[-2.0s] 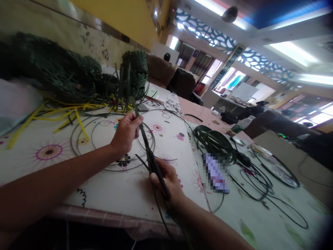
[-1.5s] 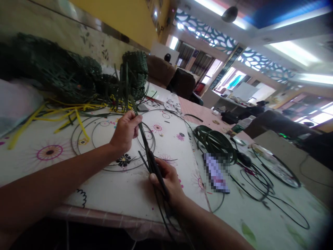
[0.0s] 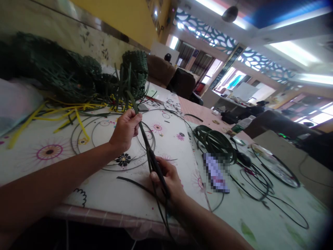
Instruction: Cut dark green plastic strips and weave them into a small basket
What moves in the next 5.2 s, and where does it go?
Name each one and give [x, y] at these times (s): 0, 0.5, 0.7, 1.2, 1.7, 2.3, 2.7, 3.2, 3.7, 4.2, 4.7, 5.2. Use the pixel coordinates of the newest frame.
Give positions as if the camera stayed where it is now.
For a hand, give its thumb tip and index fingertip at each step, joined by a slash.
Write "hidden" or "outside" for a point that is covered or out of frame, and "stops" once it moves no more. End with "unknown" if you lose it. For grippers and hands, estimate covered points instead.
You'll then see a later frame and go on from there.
left hand: [145, 115]/[134, 121] [140, 111]/[129, 116] [142, 114]/[132, 119] [142, 112]/[131, 117] [143, 115]/[133, 119] [145, 118]/[135, 122] [138, 113]/[131, 117] [142, 113]/[132, 119] [143, 114]/[132, 119] [140, 113]/[131, 118] [145, 115]/[134, 121] [144, 116]/[134, 121]

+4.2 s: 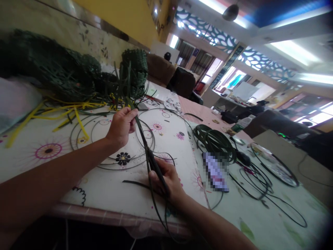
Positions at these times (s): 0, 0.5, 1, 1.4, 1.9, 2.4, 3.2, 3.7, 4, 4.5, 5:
black-handled scissors: [155, 166] [156, 166] [156, 167] [155, 167] [155, 167] [155, 169] [156, 164] [157, 161] [159, 159] stops
long dark green plastic strip: [140, 126] [143, 127] [142, 128] [140, 126] [142, 128] [142, 128] [144, 128] [148, 126] [149, 126] [149, 126] [151, 128]
left hand: [140, 112]/[130, 117] [144, 114]/[133, 120] [143, 114]/[133, 120] [139, 111]/[130, 117] [143, 115]/[134, 121] [144, 116]/[136, 122] [146, 117]/[137, 125] [149, 122]/[141, 127] [151, 124]/[145, 128] [149, 125]/[144, 129] [152, 129]/[148, 133]
right hand: [147, 173]/[145, 166] [149, 173]/[147, 165] [147, 177]/[146, 160] [147, 175]/[148, 169] [147, 175]/[147, 167] [147, 178]/[147, 162] [147, 172]/[149, 163] [149, 169]/[152, 159] [152, 166]/[151, 160] [151, 167]/[152, 165] [151, 167]/[152, 159]

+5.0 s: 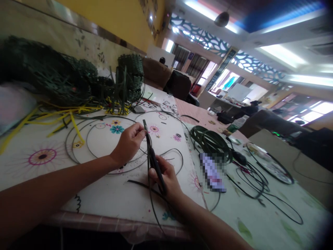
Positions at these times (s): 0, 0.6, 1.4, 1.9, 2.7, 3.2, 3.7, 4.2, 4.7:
black-handled scissors: [155, 161] [156, 158] [153, 162] [155, 161] [158, 157] [156, 158] [157, 158] [158, 156] [159, 155]
long dark green plastic strip: [146, 131] [150, 136] [141, 131] [143, 131] [149, 136] [147, 137] [150, 145] stops
left hand: [148, 131]/[143, 136] [151, 137]/[148, 140] [142, 123]/[138, 126] [141, 123]/[137, 129] [149, 132]/[146, 138] [147, 136]/[145, 140] [150, 141]/[147, 143] [152, 144]/[149, 148] [151, 142]/[148, 145]
right hand: [147, 170]/[148, 162] [149, 166]/[150, 160] [145, 172]/[144, 161] [148, 170]/[145, 160] [150, 164]/[149, 157] [148, 165]/[149, 158] [149, 164]/[151, 165] [153, 161]/[152, 161] [151, 160]/[151, 155]

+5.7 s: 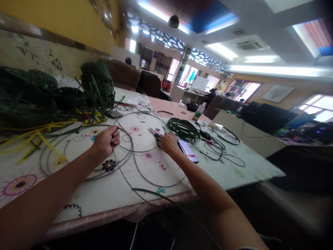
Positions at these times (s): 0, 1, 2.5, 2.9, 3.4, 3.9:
long dark green plastic strip: [114, 149] [113, 151] [122, 176] [120, 174] [105, 169] [95, 184]
left hand: [118, 127]/[118, 129] [117, 131]/[116, 131] [108, 119]/[109, 120] [103, 106]/[103, 109] [76, 93]/[77, 95] [93, 117]/[95, 120]
right hand: [158, 142]/[159, 140] [171, 149]/[171, 153] [226, 248]/outside [223, 209]/[221, 214] [274, 129]/[263, 129] [194, 124]/[190, 127]

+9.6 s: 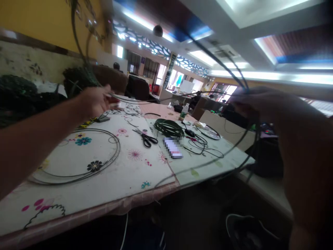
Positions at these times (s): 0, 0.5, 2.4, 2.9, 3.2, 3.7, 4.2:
long dark green plastic strip: [242, 94] hidden [134, 159] [134, 159] [134, 159] [189, 108] [163, 113]
left hand: [109, 87]/[114, 93] [124, 141]/[126, 142] unknown

